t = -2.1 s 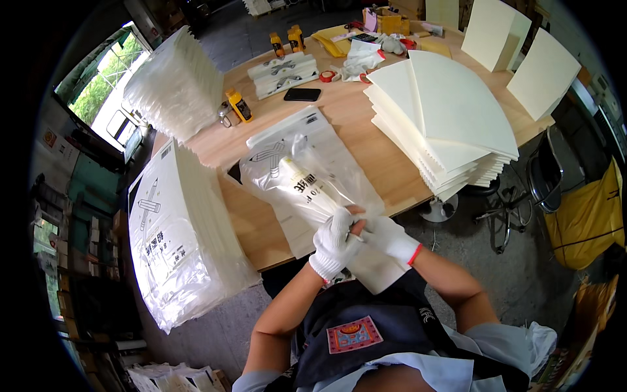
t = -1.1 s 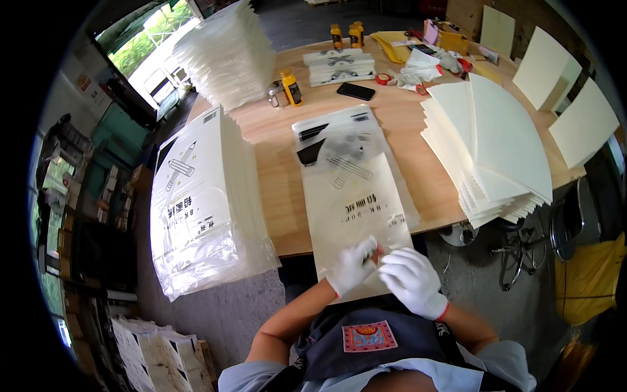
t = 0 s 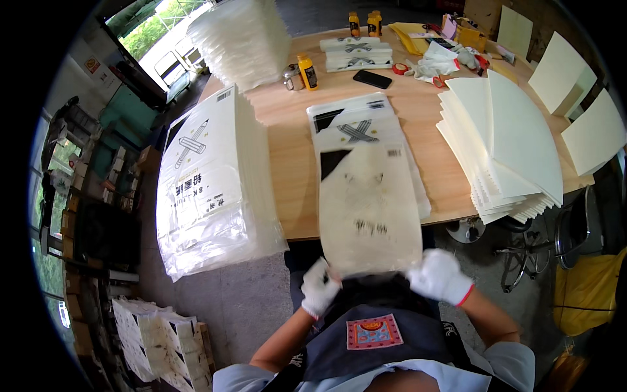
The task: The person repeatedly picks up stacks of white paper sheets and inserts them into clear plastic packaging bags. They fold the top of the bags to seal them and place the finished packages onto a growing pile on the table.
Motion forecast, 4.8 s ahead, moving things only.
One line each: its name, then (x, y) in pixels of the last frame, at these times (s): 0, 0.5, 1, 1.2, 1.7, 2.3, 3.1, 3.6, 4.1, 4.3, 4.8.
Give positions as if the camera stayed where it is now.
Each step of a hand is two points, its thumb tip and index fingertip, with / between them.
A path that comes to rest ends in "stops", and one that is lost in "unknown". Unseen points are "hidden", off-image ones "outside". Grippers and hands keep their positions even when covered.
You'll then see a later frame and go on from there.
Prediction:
printed clear plastic bag: (368, 208) (369, 192) (339, 182) (242, 177) (204, 172) (206, 174) (197, 165) stops
stack of white paper sheets: (368, 211) (369, 185) (338, 175) (242, 171) (203, 165) (203, 168) (197, 159) stops
printed clear plastic bag: (355, 122) (355, 122) (355, 122) (355, 122) (355, 122) (355, 122) (355, 122) (368, 159) (373, 158) (371, 158) (375, 152)
left hand: (336, 276)/(332, 274) (324, 246)/(326, 249) (315, 234)/(305, 243) (200, 235)/(203, 244) (172, 240)/(167, 228) (162, 191)/(170, 191) (232, 254)/(213, 253) (377, 208)/(370, 207) (370, 184)/(368, 191) (361, 163)/(362, 165) (389, 168)/(391, 164)
right hand: (419, 276)/(419, 274) (421, 245)/(414, 240) (379, 251)/(370, 241) (323, 233)/(321, 234) (265, 201)/(267, 200) (256, 145)/(268, 124) (307, 289)/(297, 278) (365, 272)/(360, 264) (384, 207)/(377, 205) (384, 179)/(382, 180) (379, 185)/(378, 183)

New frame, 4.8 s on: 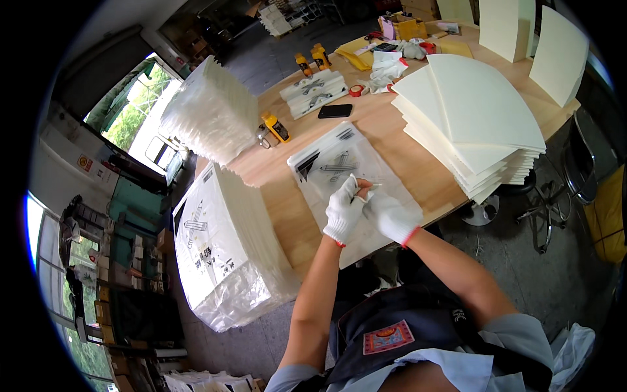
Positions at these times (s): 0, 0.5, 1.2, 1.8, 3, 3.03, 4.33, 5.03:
printed clear plastic bag: (348, 181) (354, 184) (348, 189) (348, 189) (350, 197) (347, 197) (372, 215) (366, 224)
stack of white paper sheets: (482, 103) (482, 103) (471, 151) (448, 160) (371, 207) (368, 205) (369, 208) (364, 216)
left hand: (364, 191)/(365, 187) (354, 210)/(338, 191) (417, 189)/(429, 188) (444, 264)/(434, 213) (414, 238)/(423, 226) (411, 238)/(420, 227) (349, 299)/(344, 299) (332, 266)/(336, 273)
right hand: (364, 209)/(365, 206) (438, 171)/(437, 155) (448, 232)/(446, 203) (449, 226)/(451, 212) (390, 236)/(389, 221) (386, 236)/(387, 219) (440, 260)/(448, 265) (439, 260)/(434, 260)

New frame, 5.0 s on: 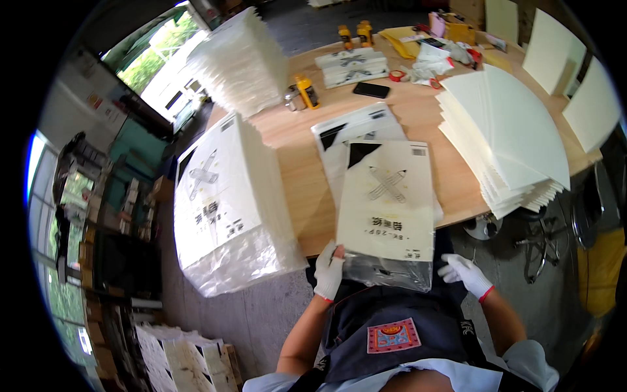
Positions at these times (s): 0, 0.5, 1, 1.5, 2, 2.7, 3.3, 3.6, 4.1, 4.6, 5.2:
printed clear plastic bag: (386, 211) (195, 184) (211, 192) stops
stack of white paper sheets: (386, 202) (195, 178) (210, 186) stops
printed clear plastic bag: (355, 127) (355, 127) (355, 127) (378, 171) (378, 173) (386, 178) (409, 170) (409, 170) (409, 170) (409, 170) (382, 175)
stack of white paper sheets: (524, 125) (524, 125) (524, 125) (524, 125) (524, 125) (524, 125) (524, 125) (522, 128) (523, 181) (509, 199) (425, 242)
left hand: (342, 246)/(343, 254) (157, 263)/(162, 259) (338, 273)/(336, 269) (386, 215)/(382, 213) (386, 211)/(382, 213) (364, 163)/(366, 155) (359, 193)/(348, 164) (426, 230)/(424, 214) (472, 164)/(484, 177) (459, 259)/(478, 212) (364, 203)/(358, 183)
right hand: (446, 263)/(440, 262) (267, 196)/(273, 201) (364, 290)/(371, 282) (388, 280)/(393, 277) (389, 270)/(392, 269) (407, 217)/(410, 227) (450, 199)/(442, 180) (562, 182)/(567, 197) (553, 255)/(545, 263) (535, 223)/(527, 199) (461, 273)/(467, 264)

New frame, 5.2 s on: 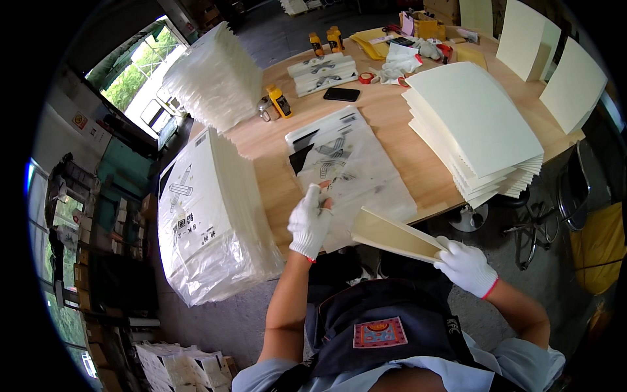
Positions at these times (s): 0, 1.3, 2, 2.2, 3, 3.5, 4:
printed clear plastic bag: (348, 176) (353, 218) (362, 214) (360, 215) (189, 208) stops
stack of white paper sheets: (400, 238) (365, 243) (360, 207) (358, 205) (188, 202) stops
printed clear plastic bag: hidden (324, 134) (324, 134) (324, 134) (324, 134) (347, 173) (349, 175)
left hand: (333, 205)/(325, 186) (329, 284)/(323, 286) (331, 308)/(325, 306) (330, 275)/(330, 277) (227, 289)/(222, 286) (371, 218)/(364, 216) (358, 203)/(357, 207)
right hand: (438, 265)/(445, 256) (419, 258)/(424, 259) (429, 280)/(433, 284) (420, 240)/(417, 241) (279, 277)/(293, 281) (371, 279)/(374, 281) (372, 229)/(370, 235)

